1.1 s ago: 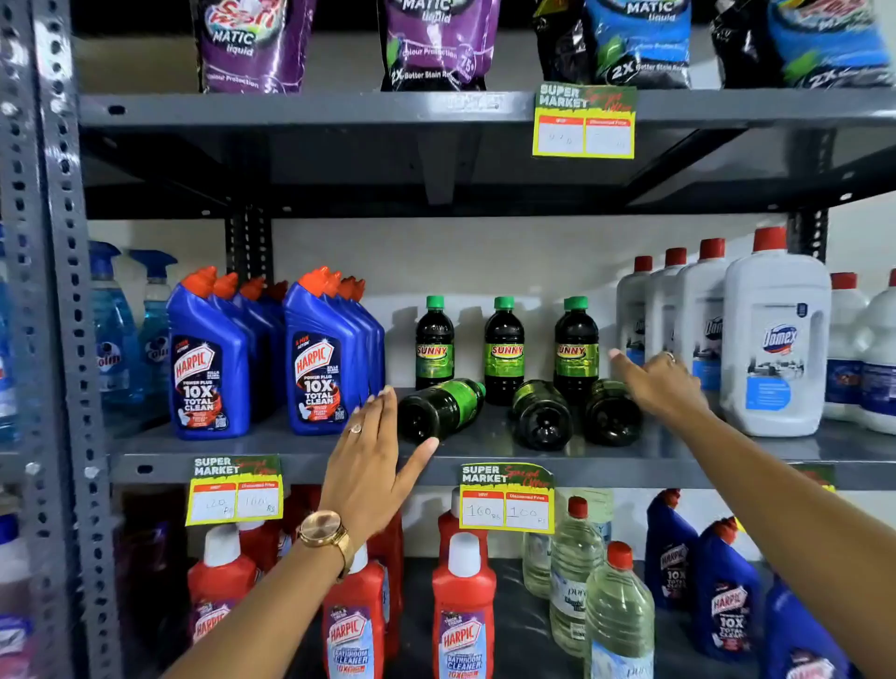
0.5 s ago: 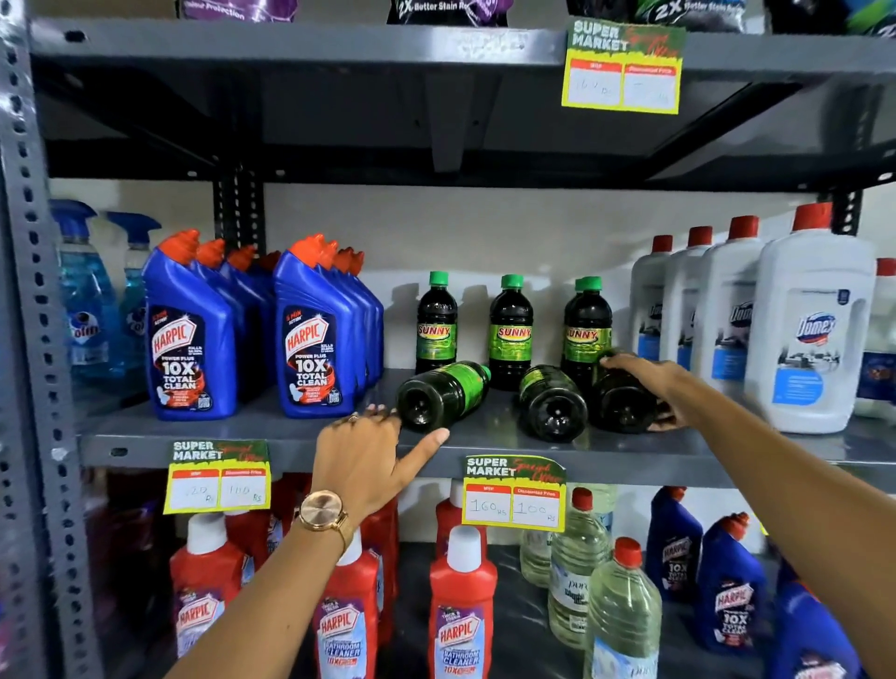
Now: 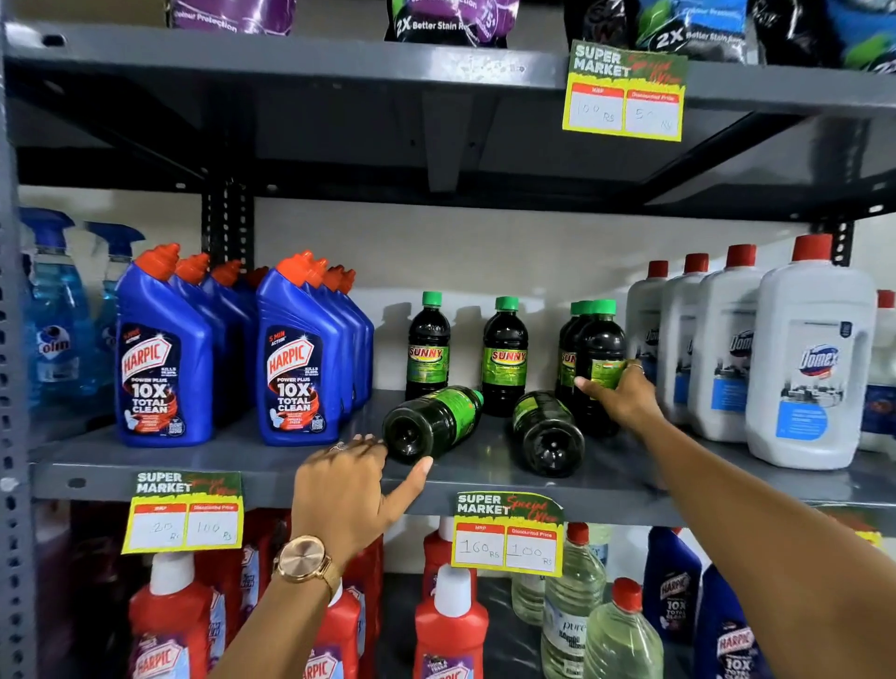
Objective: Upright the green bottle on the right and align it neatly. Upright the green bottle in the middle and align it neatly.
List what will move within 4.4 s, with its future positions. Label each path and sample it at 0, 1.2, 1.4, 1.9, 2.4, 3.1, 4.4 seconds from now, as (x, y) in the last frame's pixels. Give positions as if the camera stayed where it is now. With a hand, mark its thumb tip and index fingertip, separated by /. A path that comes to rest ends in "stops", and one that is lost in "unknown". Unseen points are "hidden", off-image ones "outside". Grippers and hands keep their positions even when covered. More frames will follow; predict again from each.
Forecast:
dark Sunny bottle with green cap: (546, 431) (546, 431) (546, 431) (545, 434) (525, 366) (513, 362) (507, 363)
left hand: (424, 456)/(377, 484) (421, 455)/(378, 484) (421, 455)/(378, 482) (423, 453)/(376, 484) (421, 454)/(375, 486) (421, 454)/(377, 485) (403, 477)/(367, 451)
right hand: (574, 381)/(611, 374) (580, 409)/(616, 399) (577, 411)/(628, 396) (513, 389)/(563, 446) (501, 370)/(531, 388) (479, 382)/(525, 377) (411, 375)/(457, 419)

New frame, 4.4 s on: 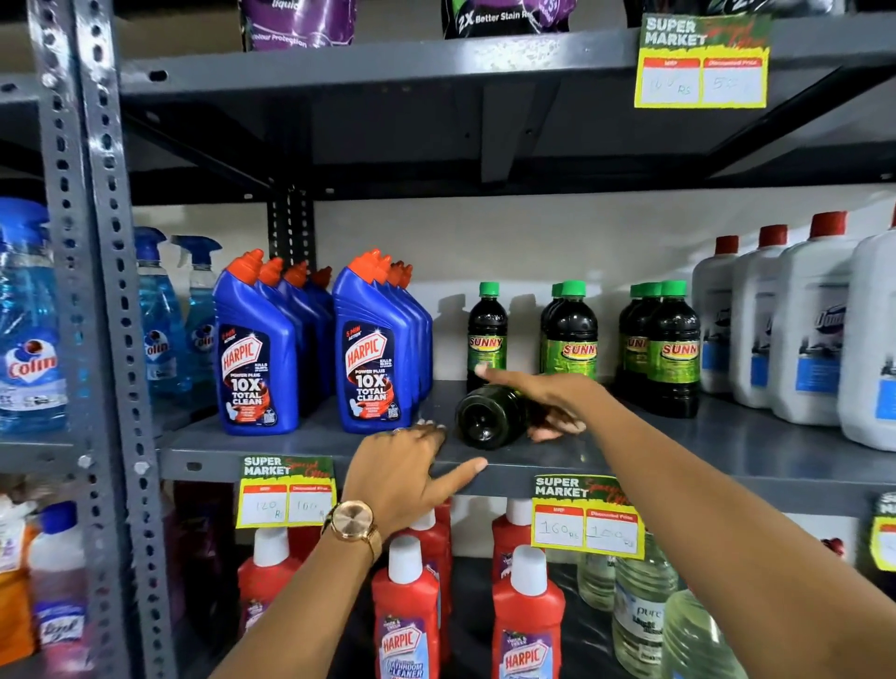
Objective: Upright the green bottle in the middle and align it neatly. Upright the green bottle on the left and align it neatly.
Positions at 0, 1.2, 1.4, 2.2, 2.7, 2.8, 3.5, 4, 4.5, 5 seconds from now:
dark Sunny bottle with green cap: (501, 412) (502, 350) (502, 349) (489, 349) (490, 348) (489, 345) (491, 347) stops
left hand: (482, 460)/(441, 437) (475, 450)/(437, 445) (475, 448)/(437, 447) (472, 445)/(439, 450) (525, 394)/(458, 349) (524, 404)/(460, 359) (514, 405)/(476, 376) (517, 405)/(479, 376) (516, 406)/(478, 378) (533, 398)/(463, 326)
right hand: (480, 363)/(523, 406) (471, 381)/(511, 362) (484, 378)/(505, 366) (463, 388)/(508, 361) (547, 368)/(582, 359) (546, 394)/(574, 372) (549, 392)/(590, 374) (548, 390)/(595, 370) (548, 387)/(591, 370) (650, 315)/(690, 323)

